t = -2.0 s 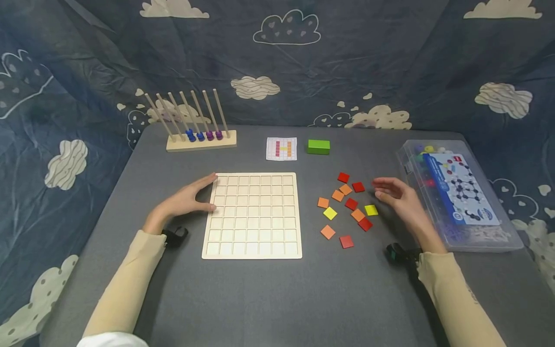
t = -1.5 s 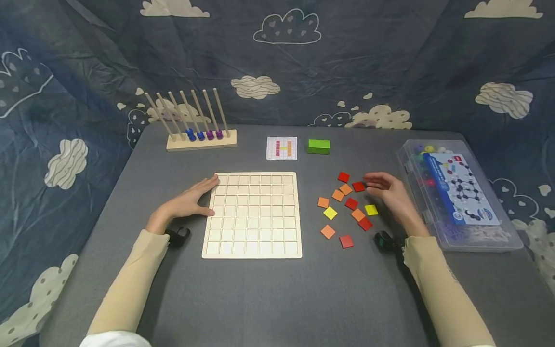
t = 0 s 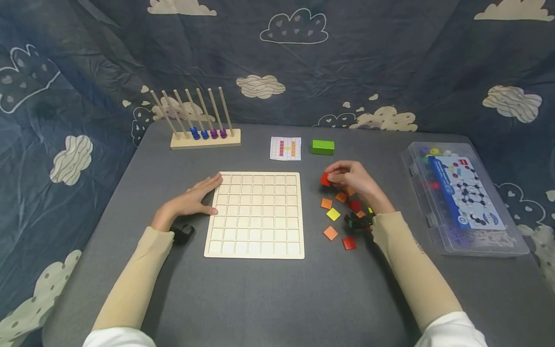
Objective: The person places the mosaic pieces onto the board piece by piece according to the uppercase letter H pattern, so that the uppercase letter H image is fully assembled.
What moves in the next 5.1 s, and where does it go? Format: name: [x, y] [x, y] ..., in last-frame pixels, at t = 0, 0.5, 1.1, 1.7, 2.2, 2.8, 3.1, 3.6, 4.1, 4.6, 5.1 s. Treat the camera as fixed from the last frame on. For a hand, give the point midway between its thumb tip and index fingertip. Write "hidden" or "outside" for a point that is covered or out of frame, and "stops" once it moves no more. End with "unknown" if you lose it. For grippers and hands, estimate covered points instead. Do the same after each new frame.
red square tile: [326, 180] [256, 183] [246, 189] stops
red square tile: [348, 179] [348, 179] [348, 179] [348, 179] [348, 179] [346, 178] [348, 179] [323, 177] [260, 191] [245, 198] [246, 199]
right hand: [334, 175] [266, 179] [257, 185] [303, 170] [358, 167] [355, 176] [356, 177] [331, 172] [270, 186] [255, 195] [269, 187]

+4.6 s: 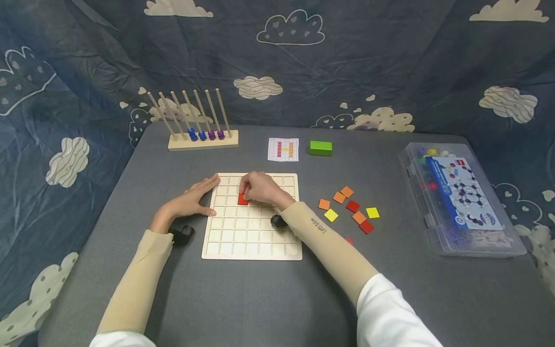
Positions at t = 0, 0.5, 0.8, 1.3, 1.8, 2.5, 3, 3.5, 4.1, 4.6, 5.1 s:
red square tile: [353, 206] [353, 206] [353, 206] [353, 206] [353, 206] [350, 207] [332, 201] [279, 199] [242, 210] stops
right hand: [252, 196] [267, 188] [306, 180] [359, 179] [363, 197] [358, 204] [340, 198] [287, 196] [251, 206] [260, 203] [326, 193]

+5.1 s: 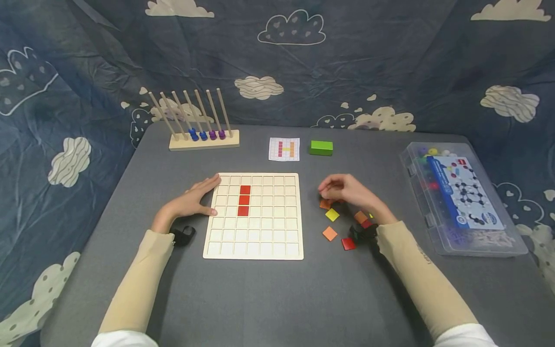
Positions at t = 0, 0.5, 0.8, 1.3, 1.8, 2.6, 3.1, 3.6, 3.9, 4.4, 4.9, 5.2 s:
red square tile: [367, 225] [367, 225] [367, 225] [366, 226] [363, 227] [326, 219] [257, 218] [241, 222] stops
right hand: [327, 193] [370, 202] [373, 214] [373, 224] [371, 226] [334, 215] [267, 214] [252, 217] [259, 215] [318, 208] [360, 213] [359, 223]

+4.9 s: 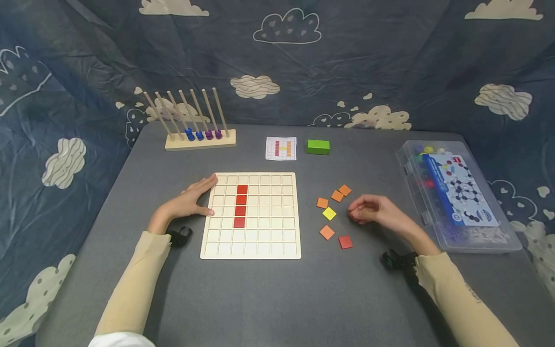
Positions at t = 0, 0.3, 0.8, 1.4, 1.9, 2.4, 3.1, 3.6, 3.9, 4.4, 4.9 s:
red square tile: [345, 242] [345, 242] [345, 242] [334, 232] [284, 223] [240, 234] stops
right hand: [357, 212] [356, 222] [353, 240] [341, 229] [292, 219] [249, 228] [256, 223] [319, 199] [341, 198] [339, 211] [339, 214]

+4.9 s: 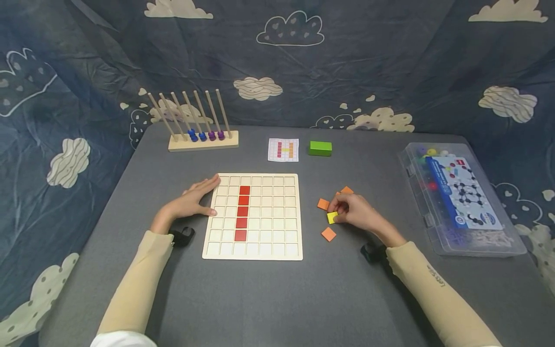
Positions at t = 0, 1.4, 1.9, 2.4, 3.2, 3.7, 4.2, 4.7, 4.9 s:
yellow square tile: [332, 218] [253, 211] stops
yellow square tile: [372, 214] [372, 214] [372, 214] [372, 214] [371, 214] [374, 215] [356, 208] [297, 206] [276, 209]
right hand: [341, 216] [265, 205] [283, 200] [347, 194] [379, 208] [379, 213] [363, 202] [305, 201] [285, 204]

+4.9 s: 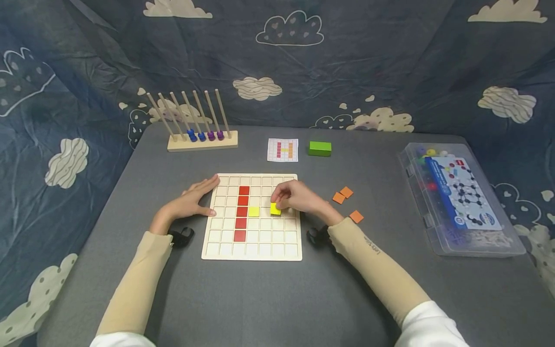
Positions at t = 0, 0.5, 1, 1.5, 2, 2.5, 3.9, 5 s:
orange square tile: [347, 192] [347, 192] [347, 192] [347, 192] [346, 192] [350, 193] [277, 191] [278, 191]
right hand: [284, 204] [274, 206] [316, 188] [357, 177] [354, 189] [356, 190] [286, 186] [357, 180]

